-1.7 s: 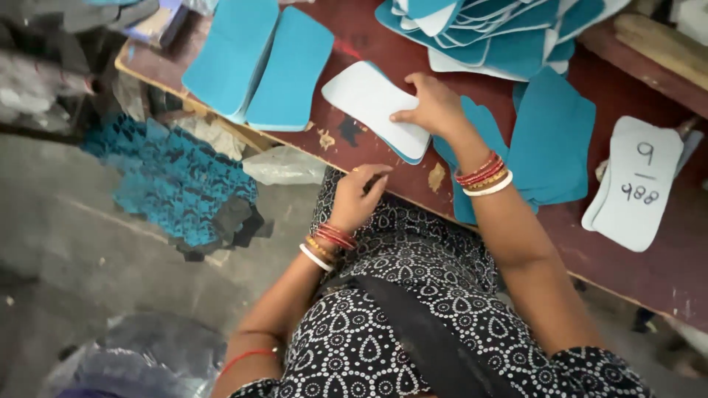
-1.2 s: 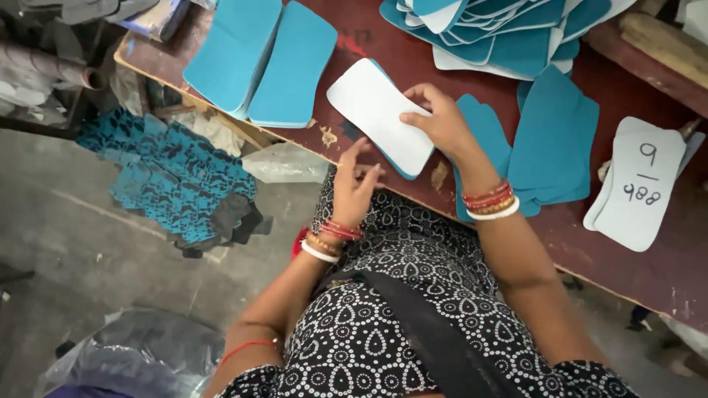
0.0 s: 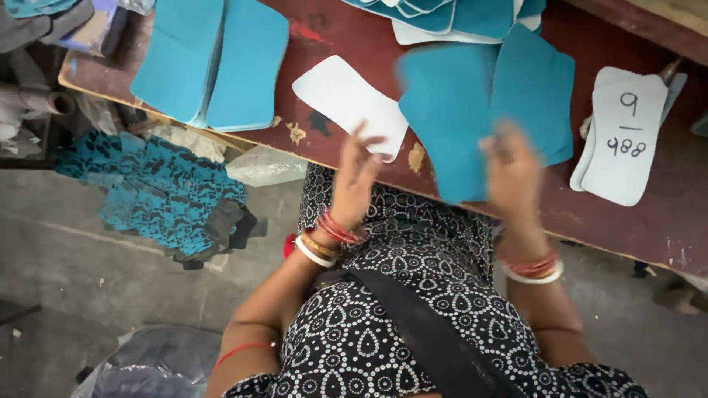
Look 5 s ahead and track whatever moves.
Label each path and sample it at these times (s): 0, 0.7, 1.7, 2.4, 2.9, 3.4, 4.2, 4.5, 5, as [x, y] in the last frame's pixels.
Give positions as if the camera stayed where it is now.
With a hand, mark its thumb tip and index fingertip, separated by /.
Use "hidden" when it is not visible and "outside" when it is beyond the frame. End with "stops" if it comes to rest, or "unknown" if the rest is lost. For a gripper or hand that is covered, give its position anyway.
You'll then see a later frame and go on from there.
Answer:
teal and white fabric piece: [348, 105] [375, 93] [355, 124] [483, 111] [479, 115] stops
teal and white fabric piece: [448, 105] [546, 89] [546, 89] [546, 89] [546, 89] hidden hidden hidden hidden
teal and white fabric piece: hidden hidden hidden hidden hidden hidden [415, 60] [421, 58] [399, 144]
left hand: [375, 155]/[364, 123] [351, 119]/[353, 109] [342, 116]/[340, 105] [346, 103]/[338, 100] [348, 104]/[343, 100] [353, 102]/[346, 98] [388, 93]/[367, 77] [392, 100]/[384, 87] [402, 195]/[397, 148]
right hand: [487, 139]/[497, 121] [378, 118]/[403, 90] [366, 133]/[388, 117] [469, 142]/[471, 107] [455, 0]/outside outside [497, 136]/[503, 129] [462, 144]/[465, 136] [401, 179]/[396, 163]

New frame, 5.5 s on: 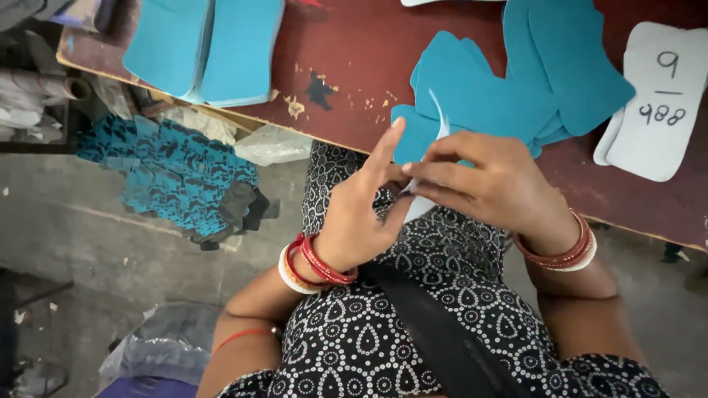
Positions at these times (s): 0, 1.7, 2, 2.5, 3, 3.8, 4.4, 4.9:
teal and white fabric piece: [481, 91] [481, 91] [481, 91] [474, 125] [508, 43] hidden hidden hidden
teal and white fabric piece: [577, 64] [577, 64] [577, 64] [577, 64] [577, 64] [577, 64] [621, 11] [595, 15]
teal and white fabric piece: [434, 149] [376, 102] [346, 105] [303, 122] [307, 118] [460, 101] [463, 96] [418, 101]
teal and white fabric piece: [418, 130] [418, 130] [418, 130] [462, 140] [512, 29] hidden hidden hidden
left hand: [409, 198]/[396, 122] [325, 86]/[317, 76] [299, 87]/[291, 75] [257, 106]/[250, 98] [261, 99]/[252, 88] [404, 109]/[406, 99] [499, 106]/[504, 77] outside

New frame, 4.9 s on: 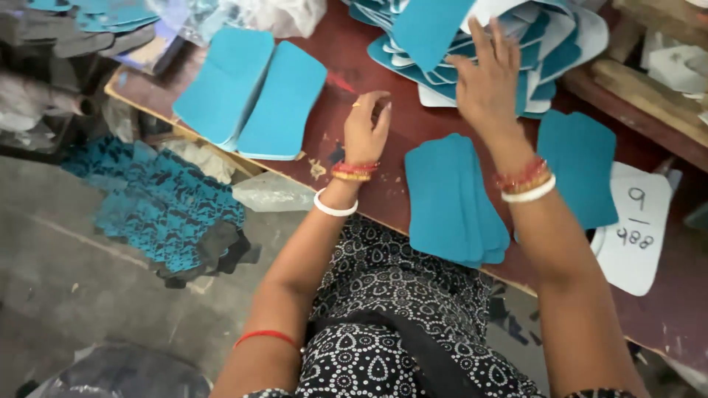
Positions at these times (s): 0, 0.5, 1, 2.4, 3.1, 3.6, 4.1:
teal and white fabric piece: [429, 28] [426, 119] [449, 173] [433, 192] [447, 180] stops
teal and white fabric piece: hidden hidden hidden [536, 148] [563, 192] stops
left hand: [393, 107]/[392, 93] [407, 138]/[389, 82] [434, 174]/[438, 155] [376, 163]/[378, 154] [378, 165]/[380, 157] stops
right hand: [467, 72]/[456, 63] [428, 150]/[417, 141] [477, 189]/[488, 174] [528, 166]/[544, 162] [423, 186]/[435, 158] unknown

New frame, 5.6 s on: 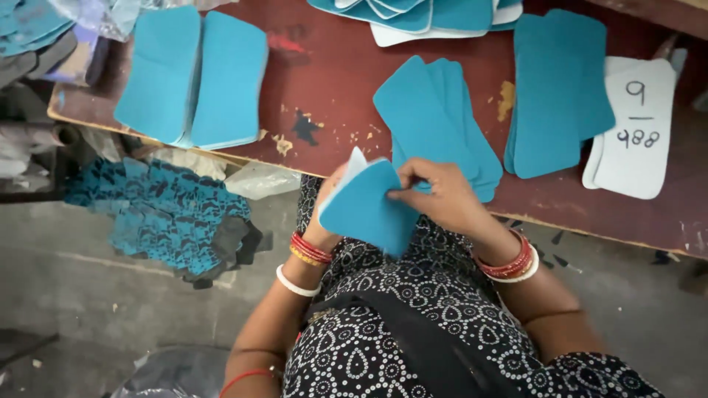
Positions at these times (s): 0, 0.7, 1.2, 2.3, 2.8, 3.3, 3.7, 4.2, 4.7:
teal and white fabric piece: [371, 208] [536, 109] [536, 109] [536, 109] hidden hidden hidden hidden hidden
teal and white fabric piece: [354, 166] [449, 114] [449, 114] hidden hidden hidden hidden hidden hidden
bunch of teal fabric pieces: hidden hidden [420, 15] [354, 128] [363, 148] [340, 125] [356, 134] [336, 158] [334, 157]
teal and white fabric piece: hidden hidden hidden hidden [432, 76] [535, 109] stops
left hand: [364, 187]/[372, 164] [370, 125]/[365, 113] [368, 128]/[366, 120] [395, 166]/[391, 141] [354, 145]/[354, 121] [325, 147]/[324, 120] [353, 175]/[357, 152] [313, 172]/[323, 154] [324, 167]/[330, 151]
right hand: [396, 193]/[409, 182] [528, 77]/[538, 63] [478, 3]/outside [386, 140]/[387, 90] [465, 96]/[464, 80] [451, 128]/[424, 125] [382, 155]/[390, 113] [376, 165]/[377, 138] [464, 120]/[464, 98]

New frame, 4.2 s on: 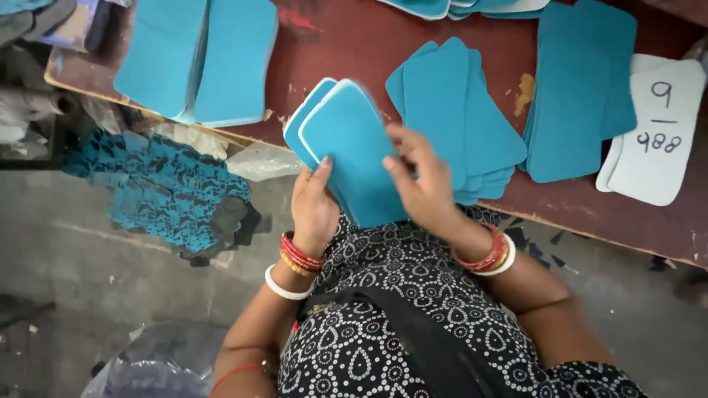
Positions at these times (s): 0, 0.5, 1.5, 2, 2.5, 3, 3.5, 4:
bunch of teal fabric pieces: [348, 149] [349, 146] [326, 149] [332, 153] [362, 151] [377, 155] [397, 152] [406, 165]
teal and white fabric piece: hidden [410, 149] [415, 134] [424, 123] [565, 106] stops
left hand: [323, 161]/[335, 143] [336, 157]/[343, 141] [289, 164]/[306, 145] [299, 168]/[316, 150] [337, 165]/[347, 156] [359, 173]/[369, 164] [382, 182]/[387, 154] [400, 201]/[398, 146]
right hand: [390, 160]/[394, 132] [488, 118]/[490, 95] [398, 164]/[407, 136] [408, 137]/[412, 127] [559, 107]/[606, 63] [387, 180]/[411, 136] [406, 172]/[417, 134] [405, 180]/[413, 148]

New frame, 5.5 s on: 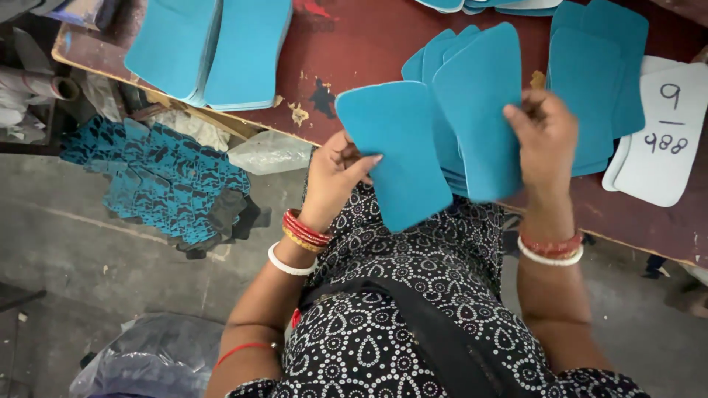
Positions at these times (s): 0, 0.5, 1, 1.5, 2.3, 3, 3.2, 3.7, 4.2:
bunch of teal fabric pieces: [395, 149] [408, 150] [474, 107] [474, 107] [474, 107] [474, 107] [474, 107] hidden hidden
teal and white fabric piece: [482, 111] [586, 82] [586, 82] [586, 82] hidden hidden hidden hidden hidden
bunch of teal and white fabric pieces: hidden hidden hidden hidden outside outside outside [410, 101] [381, 124]
left hand: [379, 160]/[377, 140] [392, 160]/[389, 140] [512, 393]/[569, 375] [497, 376]/[547, 375] [339, 82]/[336, 79] [338, 86]/[331, 87] [355, 89]/[345, 81] [404, 115]/[422, 104] [334, 114]/[415, 100]
right hand: [501, 114]/[510, 102] [460, 131]/[473, 101] [629, 108]/[678, 70] [599, 67]/[598, 55] outside outside outside [432, 121]/[439, 88] [453, 134]/[429, 128]

